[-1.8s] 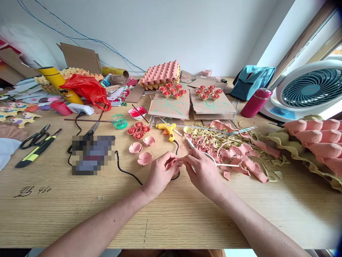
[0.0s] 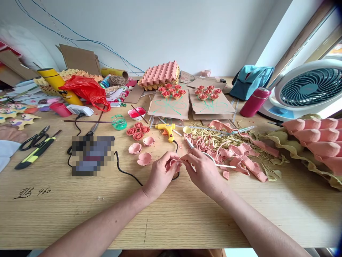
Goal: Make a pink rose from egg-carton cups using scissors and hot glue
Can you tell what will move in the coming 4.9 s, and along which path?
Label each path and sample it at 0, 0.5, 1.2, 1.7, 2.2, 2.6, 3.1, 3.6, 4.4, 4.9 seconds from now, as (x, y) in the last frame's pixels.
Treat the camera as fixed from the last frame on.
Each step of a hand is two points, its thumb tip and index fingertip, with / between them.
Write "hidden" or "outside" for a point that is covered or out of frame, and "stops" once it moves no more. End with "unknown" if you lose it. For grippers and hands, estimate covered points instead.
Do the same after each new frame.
left hand: (178, 162)/(179, 162) (179, 161)/(178, 162) (180, 161)/(179, 162) (180, 162)/(179, 161) (179, 161)/(178, 161) (181, 161)/(179, 163) (180, 161)/(179, 162) (178, 160)/(180, 156) (185, 164)/(180, 155) (179, 161)/(179, 156)
right hand: (185, 160)/(181, 163) (186, 160)/(180, 161) (188, 160)/(181, 163) (188, 161)/(180, 162) (187, 160)/(179, 159) (188, 160)/(181, 164) (188, 160)/(181, 163) (190, 159)/(184, 155) (190, 159)/(183, 161) (189, 160)/(180, 160)

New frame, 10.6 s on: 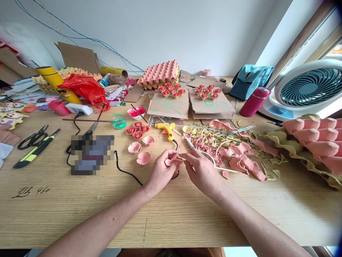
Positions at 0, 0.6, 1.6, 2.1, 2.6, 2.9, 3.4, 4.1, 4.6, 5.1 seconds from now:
left hand: (179, 161)/(178, 156) (182, 163)/(181, 154) (180, 160)/(176, 163) (179, 161)/(177, 163) (181, 158)/(176, 160) (181, 162)/(178, 157) (172, 158)/(176, 160) (164, 158)/(171, 160) (163, 151)/(166, 151) (175, 167)/(174, 157)
right hand: (187, 161)/(178, 159) (188, 161)/(180, 159) (186, 162)/(178, 164) (186, 162)/(180, 165) (185, 161)/(181, 163) (187, 159)/(183, 161) (185, 162)/(182, 165) (192, 155)/(188, 157) (201, 148)/(199, 150) (199, 149)/(197, 150)

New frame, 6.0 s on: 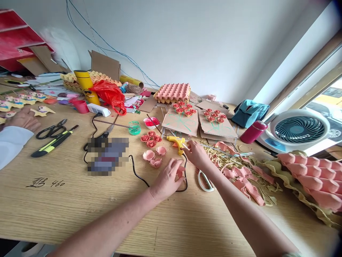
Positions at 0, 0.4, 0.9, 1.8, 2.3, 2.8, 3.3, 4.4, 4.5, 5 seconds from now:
pink egg-carton petal cup: (180, 171) (177, 169) (176, 167) (174, 162) (177, 169) (184, 170) (179, 168) (190, 169) stops
yellow hot glue gun: (178, 142) (177, 141) (185, 133) (253, 131) (197, 158) (200, 160) (210, 157) (213, 167) (210, 169) (205, 170)
left hand: (182, 176)/(186, 164) (178, 173)/(181, 163) (179, 171)/(180, 161) (179, 167)/(179, 162) (179, 162)/(185, 158) (186, 170)/(191, 170) (185, 177)/(187, 160) (191, 174)/(189, 165) stops
right hand: (184, 148)/(186, 146) (179, 147)/(180, 147) (189, 139)/(187, 143) (238, 146)/(236, 148) (193, 168)/(190, 169) (197, 170)/(194, 173) (204, 168)/(203, 172) (196, 176)/(202, 181) (193, 176)/(198, 179) (192, 177)/(194, 173)

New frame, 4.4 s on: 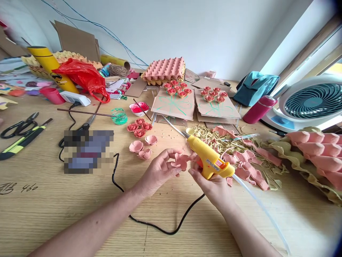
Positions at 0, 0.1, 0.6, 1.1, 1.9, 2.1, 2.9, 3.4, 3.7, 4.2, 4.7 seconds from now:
pink egg-carton petal cup: (181, 161) (181, 162) (179, 162) (178, 170) (180, 175) (181, 175) (173, 164) (175, 168) stops
yellow hot glue gun: (209, 157) (206, 159) (201, 160) (196, 160) (192, 161) (192, 160) (199, 159) (188, 163) (187, 163) (186, 163) (184, 162)
left hand: (183, 167)/(181, 155) (184, 165)/(181, 155) (184, 165)/(182, 155) (180, 167)/(180, 162) (182, 176)/(178, 173) (180, 178)/(178, 174) (176, 165)/(170, 164) (176, 171)/(174, 169) (175, 172)/(174, 172) (174, 171)/(175, 170) (174, 171)/(175, 169)
right hand: (189, 169)/(197, 173) (186, 169)/(193, 171) (185, 169)/(187, 165) (185, 169)/(185, 167) (186, 168)/(185, 170) (186, 168)/(185, 171) (185, 168)/(186, 163) (181, 173)/(179, 168) (181, 171)/(179, 169) stops

